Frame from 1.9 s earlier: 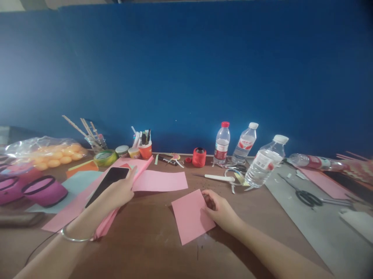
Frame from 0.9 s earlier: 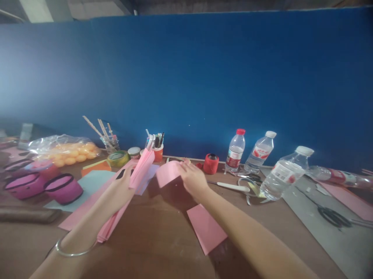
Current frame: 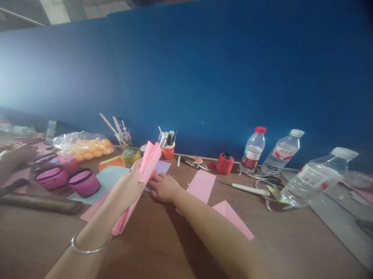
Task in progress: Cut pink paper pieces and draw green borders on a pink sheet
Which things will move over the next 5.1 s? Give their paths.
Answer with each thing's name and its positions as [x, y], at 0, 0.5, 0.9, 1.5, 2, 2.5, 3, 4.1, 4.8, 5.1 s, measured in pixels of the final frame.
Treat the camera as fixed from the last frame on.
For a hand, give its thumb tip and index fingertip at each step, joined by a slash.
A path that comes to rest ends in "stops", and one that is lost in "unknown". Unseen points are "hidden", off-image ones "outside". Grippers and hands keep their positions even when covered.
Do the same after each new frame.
folded pink paper sheet: [233, 219] [233, 219] [233, 219] [233, 219] [233, 219] [233, 219] [233, 219] [238, 222] [239, 243] [238, 243]
stack of large pink sheets: [140, 184] [137, 183] [135, 183] [133, 183] [133, 183] [137, 183] [140, 200] stops
orange paper square: [153, 176] [152, 175] [148, 179] [146, 182] [155, 175] [166, 167] [240, 187] [256, 189] [235, 223] [236, 220]
red and blue paper squares: hidden hidden hidden hidden hidden hidden [221, 181] [248, 192] stops
left hand: [139, 181]/[144, 160] [134, 179]/[138, 157] [133, 178]/[136, 156] [129, 177]/[131, 155] [127, 177]/[130, 154] [134, 179]/[137, 157] [197, 223]/[204, 207] [219, 265]/[231, 243] [210, 233]/[214, 242] [214, 240]/[220, 246]
right hand: [151, 191]/[149, 184] [150, 193]/[146, 184] [145, 186]/[150, 181] [143, 185]/[150, 171] unknown

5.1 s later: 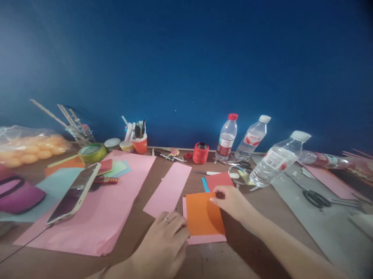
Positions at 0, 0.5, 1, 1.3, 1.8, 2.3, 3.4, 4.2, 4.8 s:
folded pink paper sheet: [204, 239] [200, 233] [200, 239] [202, 238] [198, 244] [198, 244] [200, 232] [193, 220] [196, 216]
orange paper square: [205, 214] [225, 194] [221, 204] [225, 205] [212, 212] [183, 203] [124, 179] stops
red and blue paper squares: [217, 182] [217, 182] [217, 182] [209, 195] [196, 205] [164, 207] [106, 184] stops
left hand: [182, 238]/[188, 243] [189, 248]/[193, 248] [188, 247]/[190, 258] [187, 250]/[191, 260] [189, 246]/[188, 204] [173, 203]/[173, 204] [186, 214]/[192, 215] [184, 204]/[183, 213] [180, 194]/[180, 202]
right hand: [214, 196]/[219, 200] [227, 186]/[221, 173] [214, 207]/[211, 181] [219, 208]/[217, 186] [215, 211]/[213, 198] [202, 213]/[201, 195] [208, 226]/[206, 216] [209, 208]/[205, 210] [210, 190]/[210, 197]

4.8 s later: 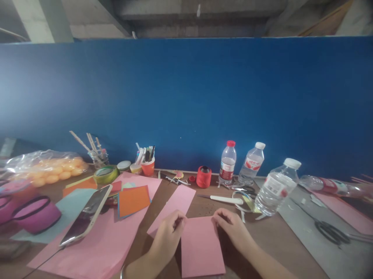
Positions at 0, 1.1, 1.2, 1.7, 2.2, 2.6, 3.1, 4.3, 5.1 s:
folded pink paper sheet: [202, 246] [201, 236] [200, 236] [203, 241] [207, 242] [201, 217] [202, 213] [205, 215] [206, 222]
left hand: [185, 219]/[185, 227] [184, 214]/[184, 216] [185, 215]/[184, 216] [187, 215]/[186, 218] [191, 219]/[186, 221] [184, 210]/[178, 213] [190, 221]/[185, 208] [185, 213]/[186, 217] [187, 216]/[186, 220]
right hand: [215, 216]/[216, 224] [215, 215]/[219, 222] [215, 215]/[219, 223] [217, 215]/[221, 225] [219, 211]/[214, 214] [216, 215]/[214, 221] [216, 216]/[214, 221] [218, 221]/[218, 228] [218, 231]/[215, 233]

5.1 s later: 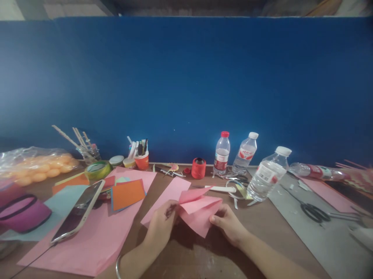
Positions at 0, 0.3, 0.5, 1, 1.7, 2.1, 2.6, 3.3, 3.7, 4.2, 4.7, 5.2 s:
folded pink paper sheet: [200, 211] [198, 211] [200, 217] [193, 211] [190, 210] [193, 217] [193, 223] [194, 215] [190, 204] [193, 233] [196, 231] [195, 243]
right hand: [211, 219]/[208, 221] [208, 219]/[204, 217] [206, 222]/[199, 218] [209, 220]/[202, 218] [207, 218]/[199, 217] [200, 224]/[192, 222] [200, 235]/[192, 233] [214, 205]/[209, 199] [220, 198]/[224, 181] [199, 239]/[191, 212] [200, 237]/[200, 203] [210, 211]/[212, 207]

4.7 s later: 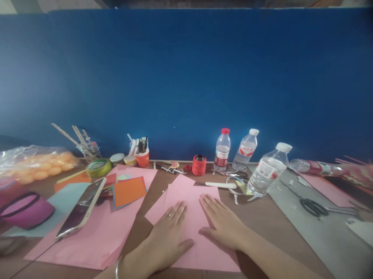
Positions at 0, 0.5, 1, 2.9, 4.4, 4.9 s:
folded pink paper sheet: [196, 226] [196, 239] [199, 235] [191, 214] stops
left hand: [189, 240]/[187, 208] [175, 211]/[179, 209] [172, 209]/[166, 194] [128, 144]/[126, 142] [140, 145]/[138, 142] [140, 143]/[139, 139]
right hand: [200, 231]/[200, 199] [210, 207]/[212, 203] [209, 216]/[207, 193] [196, 227]/[193, 197] stops

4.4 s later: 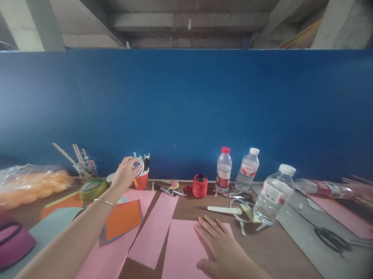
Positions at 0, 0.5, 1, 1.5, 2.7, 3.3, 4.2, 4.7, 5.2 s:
folded pink paper sheet: [195, 252] [195, 252] [195, 252] [195, 252] [199, 254] [208, 263] [202, 257] [200, 248] [200, 248]
white and green marker: hidden hidden [133, 155] [169, 194] [237, 223] [214, 212] [216, 206] [208, 211] [200, 219]
green marker cap: hidden hidden hidden [183, 207] [176, 217] [193, 250] [188, 234] [181, 224] [184, 227]
left hand: [140, 165]/[139, 161] [140, 162]/[140, 158] [133, 146]/[130, 144] [156, 180]/[153, 181] [170, 222]/[172, 218] [190, 256]/[191, 237] [184, 236]/[189, 234] [179, 223]/[182, 229] [179, 227]/[184, 232]
right hand: [199, 269]/[195, 225] [201, 266]/[195, 226] [200, 267]/[195, 225] [201, 266]/[198, 221] [221, 210]/[227, 224] [195, 215]/[200, 220] [204, 202]/[208, 212] [200, 210]/[199, 211] [191, 220]/[194, 224]

